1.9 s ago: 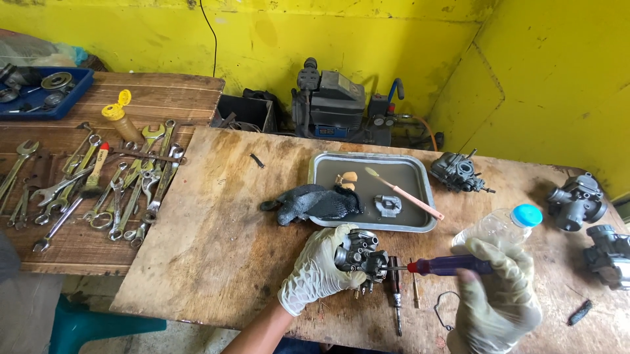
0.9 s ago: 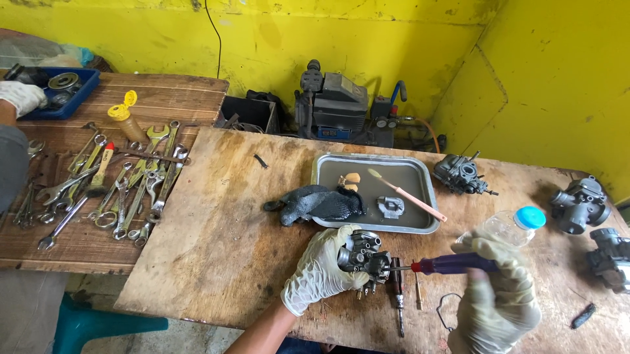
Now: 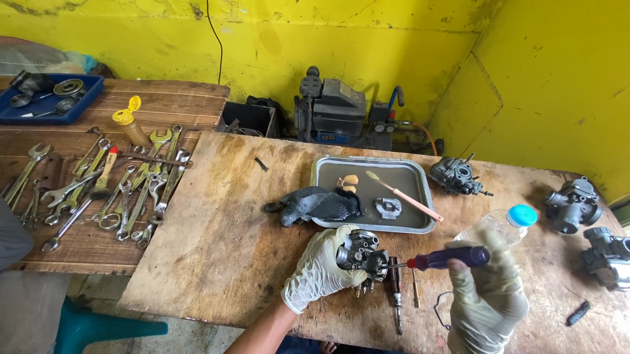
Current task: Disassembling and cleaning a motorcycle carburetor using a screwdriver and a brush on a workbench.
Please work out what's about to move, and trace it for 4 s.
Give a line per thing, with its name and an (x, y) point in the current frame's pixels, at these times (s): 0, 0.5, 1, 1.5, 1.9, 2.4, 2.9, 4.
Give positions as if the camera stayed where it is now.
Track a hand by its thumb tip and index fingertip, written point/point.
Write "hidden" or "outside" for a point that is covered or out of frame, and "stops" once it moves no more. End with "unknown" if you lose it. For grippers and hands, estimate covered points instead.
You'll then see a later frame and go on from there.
purple-handled screwdriver: (440, 260) (445, 268) (463, 275) (447, 267) (440, 259) (438, 253) (440, 254) (464, 258)
right hand: (452, 263)/(483, 242) (474, 278)/(485, 255) (478, 280)/(493, 264) (476, 273)/(497, 263) (473, 266)/(485, 244) (458, 256)/(491, 239) (454, 260)/(485, 232) (493, 267)/(532, 240)

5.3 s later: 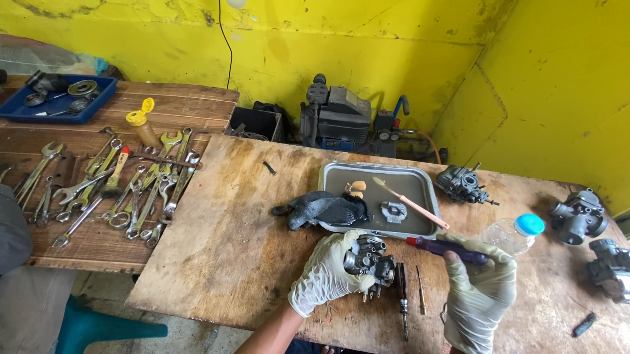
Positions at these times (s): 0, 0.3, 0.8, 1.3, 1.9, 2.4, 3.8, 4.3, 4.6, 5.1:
purple-handled screwdriver: (440, 248) (457, 252) (473, 273) (460, 263) (462, 301) (469, 304) (442, 254) (433, 244) (434, 253) (461, 251)
left hand: (378, 280)/(370, 237) (375, 281)/(365, 224) (375, 279)/(368, 231) (375, 280)/(367, 232) (376, 279)/(370, 234) (375, 279)/(369, 231) (374, 279)/(375, 234) (373, 280)/(376, 238) (373, 280)/(369, 240) (374, 281)/(369, 236)
right hand: (447, 254)/(477, 250) (477, 256)/(506, 253) (504, 272)/(531, 266) (455, 262)/(473, 247) (407, 280)/(413, 282) (412, 277)/(411, 281) (393, 238)/(407, 258) (418, 238)/(397, 218) (417, 231)/(414, 213) (461, 239)/(457, 223)

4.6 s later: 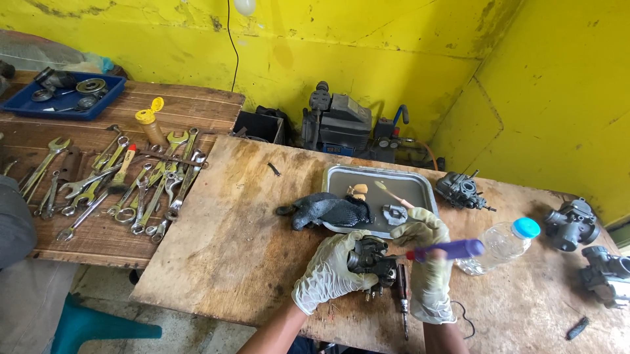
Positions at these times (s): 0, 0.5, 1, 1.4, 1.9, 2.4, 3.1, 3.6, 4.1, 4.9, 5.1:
purple-handled screwdriver: (437, 253) (464, 250) (469, 247) (446, 249) (441, 248) (438, 248) stops
right hand: (420, 231)/(417, 214) (464, 238)/(460, 224) (476, 237)/(494, 231) (443, 241)/(462, 233) (460, 245)/(465, 220) (474, 230)/(464, 238) (460, 221)/(444, 246) (472, 235)/(470, 225) (453, 239)/(475, 225) (460, 241)/(470, 225) (467, 237)/(479, 222)

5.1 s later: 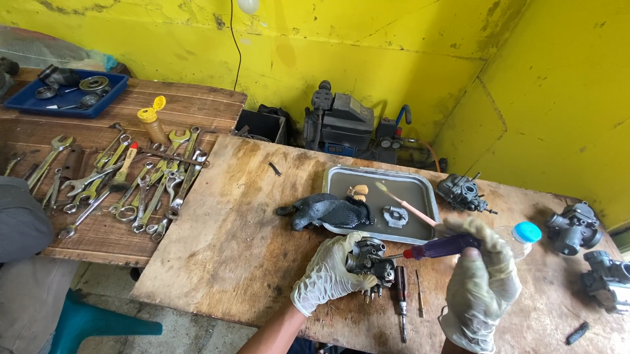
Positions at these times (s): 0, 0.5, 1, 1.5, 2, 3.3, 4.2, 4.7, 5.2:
purple-handled screwdriver: (435, 248) (433, 244) (433, 247) (433, 247) (434, 245) (482, 263) (412, 267) (454, 269) (453, 263)
left hand: (380, 279)/(374, 242) (372, 270)/(362, 258) (376, 255)/(374, 238) (379, 257)/(376, 236) (381, 259)/(376, 237) (380, 250)/(378, 239) (378, 248)/(378, 239) (382, 252)/(379, 238) (376, 248)/(373, 239)
right hand: (466, 240)/(478, 226) (450, 246)/(474, 222) (448, 251)/(470, 225) (451, 250)/(474, 228) (444, 246)/(470, 226) (480, 256)/(503, 246) (392, 259)/(389, 256) (454, 238)/(447, 245) (512, 259)/(482, 265)

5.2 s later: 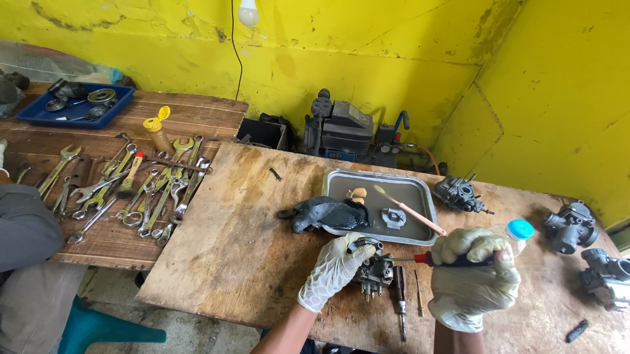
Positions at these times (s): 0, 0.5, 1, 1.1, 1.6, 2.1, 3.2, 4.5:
purple-handled screwdriver: (448, 259) (438, 255) (428, 240) (429, 240) (430, 239) (429, 238) (428, 238) (438, 242)
right hand: (504, 253)/(476, 260) (453, 278)/(460, 251) (462, 235)/(468, 223) (454, 231)/(468, 224) (453, 229)/(469, 225) (457, 232)/(465, 224) (460, 236)/(464, 217) (472, 241)/(484, 230)

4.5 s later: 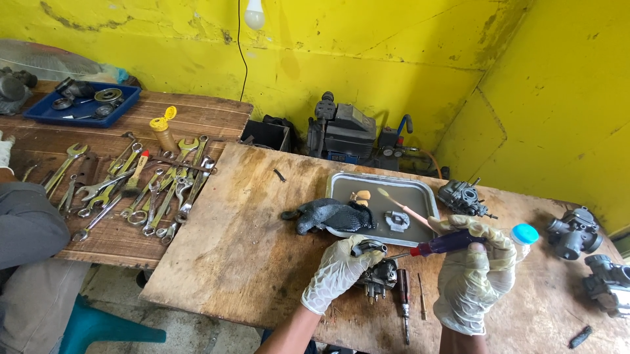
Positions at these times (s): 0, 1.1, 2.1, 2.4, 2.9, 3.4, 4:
purple-handled screwdriver: (442, 245) (463, 254) (433, 245) (426, 204) (418, 200) (411, 196) (420, 282)
small dark metal carburetor cover: (387, 271) (389, 271) (404, 249) (401, 213) (383, 202) stops
left hand: (386, 253)/(381, 244) (384, 256)/(373, 238) (379, 246)/(381, 241) (378, 246)/(379, 248) (378, 246)/(380, 243) (376, 244)/(378, 246) (368, 237)/(359, 259)
right hand: (476, 245)/(488, 234) (493, 254)/(499, 242) (414, 245)/(413, 240) (411, 205)/(414, 210) (382, 190)/(398, 196) (395, 195)/(397, 203) (396, 285)/(395, 271)

